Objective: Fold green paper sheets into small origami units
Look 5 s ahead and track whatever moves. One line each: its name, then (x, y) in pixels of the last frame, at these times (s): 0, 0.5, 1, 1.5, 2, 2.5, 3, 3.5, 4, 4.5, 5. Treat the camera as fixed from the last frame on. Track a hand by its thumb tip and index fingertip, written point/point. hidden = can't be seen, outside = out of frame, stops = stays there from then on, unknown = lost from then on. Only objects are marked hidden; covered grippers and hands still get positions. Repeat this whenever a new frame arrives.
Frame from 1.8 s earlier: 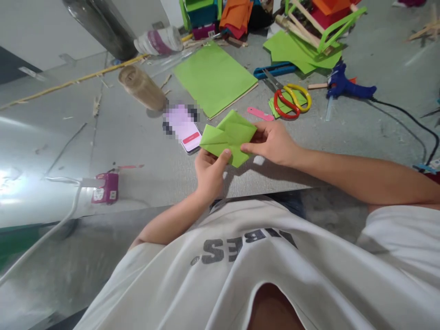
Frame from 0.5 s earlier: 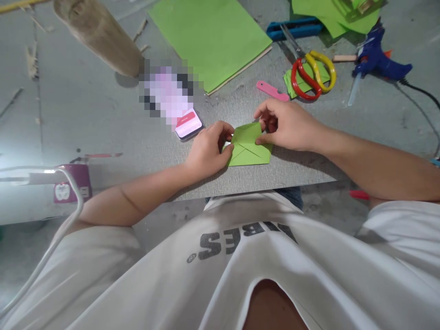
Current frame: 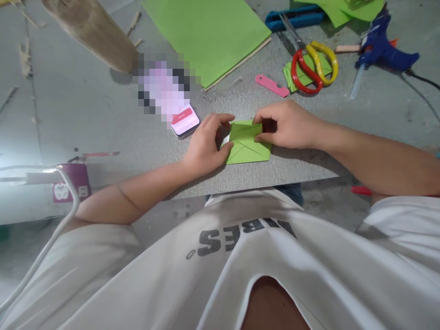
folded green origami paper: (247, 142) (246, 141) (245, 142) (243, 143) (243, 143) (242, 144) (245, 145) (244, 144) (242, 146) (238, 146) (238, 146)
left hand: (225, 144)/(233, 124) (225, 146)/(232, 146) (224, 147)/(224, 150) (221, 149)/(225, 148) (220, 142)/(227, 141) (217, 142)/(226, 141) (237, 146)/(238, 151) (231, 145)/(233, 153) (228, 156)/(237, 156) (226, 159)/(234, 159) (231, 161)/(242, 153)
right hand: (248, 142)/(251, 134) (253, 143)/(252, 146) (256, 147)/(254, 146) (245, 142)/(249, 144) (249, 145)/(251, 145) (249, 144)/(253, 145) (248, 143)/(256, 144) (249, 142)/(252, 144) (244, 146)/(252, 144) (243, 148)/(250, 144) (243, 148)/(248, 143)

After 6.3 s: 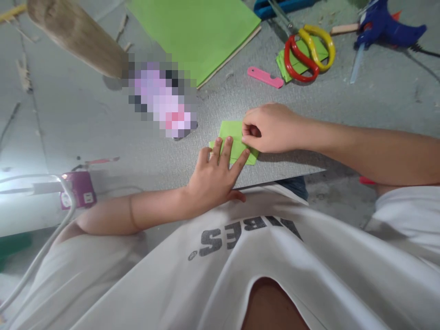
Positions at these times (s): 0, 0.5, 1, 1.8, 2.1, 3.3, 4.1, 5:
folded green origami paper: (234, 143) (233, 143) (233, 145) (239, 159) (230, 133) (234, 124) (233, 136) (234, 134)
left hand: (237, 192)/(246, 149) (242, 184)/(244, 155) (237, 173)/(248, 159) (238, 176)/(241, 181) (206, 126)/(197, 136) (224, 127)/(211, 135) (218, 135)/(214, 137) (215, 128)/(219, 129)
right hand: (239, 141)/(244, 141) (239, 138)/(242, 138) (229, 135)/(238, 129) (240, 92)/(259, 102) (273, 114)/(243, 119) (232, 121)/(241, 119) (246, 126)/(242, 137) (232, 129)/(243, 131)

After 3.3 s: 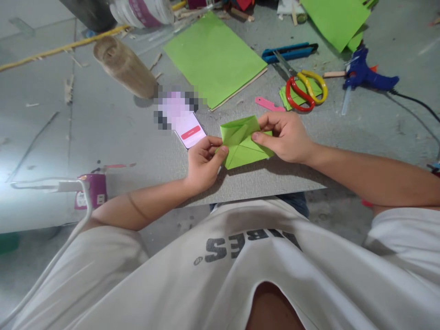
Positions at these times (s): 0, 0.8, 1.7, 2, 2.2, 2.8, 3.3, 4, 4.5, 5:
folded green origami paper: (243, 142) (242, 152) (242, 151) (244, 152) (245, 153) (245, 154) (242, 147) (247, 158) (249, 158) (248, 163)
left hand: (235, 144)/(222, 149) (230, 150)/(225, 151) (229, 145)/(229, 145) (238, 145)/(227, 152) (238, 147)/(225, 154) (239, 143)/(229, 153) (232, 142)/(223, 144) (242, 153)/(227, 156) (237, 148)/(229, 152) (237, 159)/(234, 157)
right hand: (241, 139)/(249, 138) (253, 144)/(249, 153) (241, 146)/(250, 148) (237, 151)/(248, 148) (236, 154)/(254, 150) (235, 151)/(254, 150) (241, 150)/(251, 143) (235, 159)/(249, 151) (239, 154)/(251, 150) (254, 161)/(247, 164)

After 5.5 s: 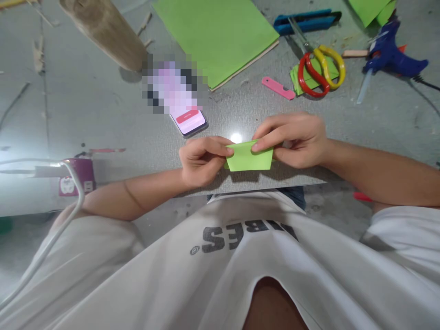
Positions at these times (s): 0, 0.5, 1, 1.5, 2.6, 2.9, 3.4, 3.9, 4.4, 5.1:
folded green origami paper: (250, 156) (251, 152) (246, 149) (246, 141) (247, 144) (248, 150) (246, 153) (246, 145) (243, 130) (240, 150)
left hand: (228, 152)/(230, 159) (226, 151)/(232, 160) (241, 150)/(231, 138) (239, 144)/(232, 132) (243, 147)/(236, 148) (242, 150)/(238, 154) (249, 150)/(243, 154) (240, 139)/(233, 150) (234, 138)/(224, 127) (237, 167)/(241, 156)
right hand: (265, 145)/(253, 159) (263, 139)/(258, 153) (262, 141)/(251, 152) (246, 131)/(253, 134) (252, 146)/(256, 140) (248, 146)/(250, 149) (242, 148)/(246, 154) (252, 134)/(256, 140) (246, 130)/(258, 127) (251, 142)/(247, 136)

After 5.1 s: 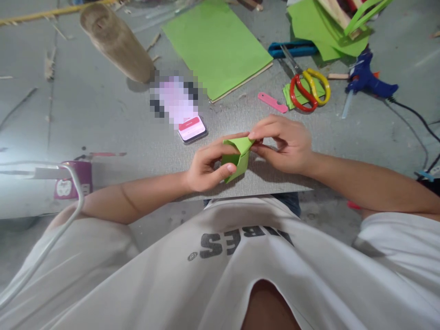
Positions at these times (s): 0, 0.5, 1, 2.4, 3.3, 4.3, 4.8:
folded green origami paper: (237, 157) (241, 164) (239, 164) (239, 167) (239, 168) (248, 140) (233, 155)
left hand: (235, 172)/(238, 162) (235, 176)/(228, 149) (234, 158)/(239, 150) (239, 160)/(236, 161) (240, 152)/(238, 151) (242, 155)/(240, 150) (253, 159)/(242, 156)
right hand: (248, 150)/(244, 144) (248, 148)/(242, 149) (248, 147)/(242, 151) (237, 158)/(247, 156) (238, 149)/(249, 155) (253, 144)/(260, 122) (250, 160)/(234, 162)

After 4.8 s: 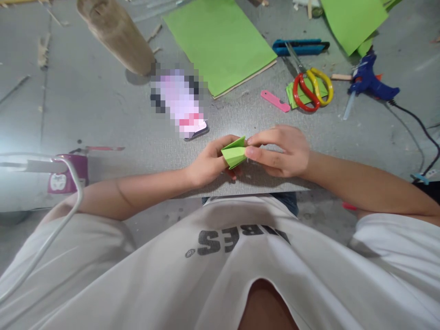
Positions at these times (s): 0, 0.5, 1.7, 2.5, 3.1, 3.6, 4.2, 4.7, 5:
folded green origami paper: (235, 153) (238, 155) (244, 140) (234, 139) (231, 144) (238, 148) (241, 158) (239, 165) (238, 163)
left hand: (255, 157)/(243, 154) (242, 159)/(241, 158) (239, 152)/(242, 144) (234, 146)/(238, 140) (236, 139)/(231, 143) (245, 138)/(233, 145) (252, 153)/(236, 155) (251, 155)/(236, 161) (249, 152)/(233, 160)
right hand: (252, 158)/(236, 160) (250, 163)/(240, 168) (264, 145)/(253, 143) (253, 144)/(247, 144) (246, 141)/(244, 143) (242, 141)/(252, 147) (240, 140)/(249, 147) (242, 149)/(241, 153) (260, 120)/(263, 125)

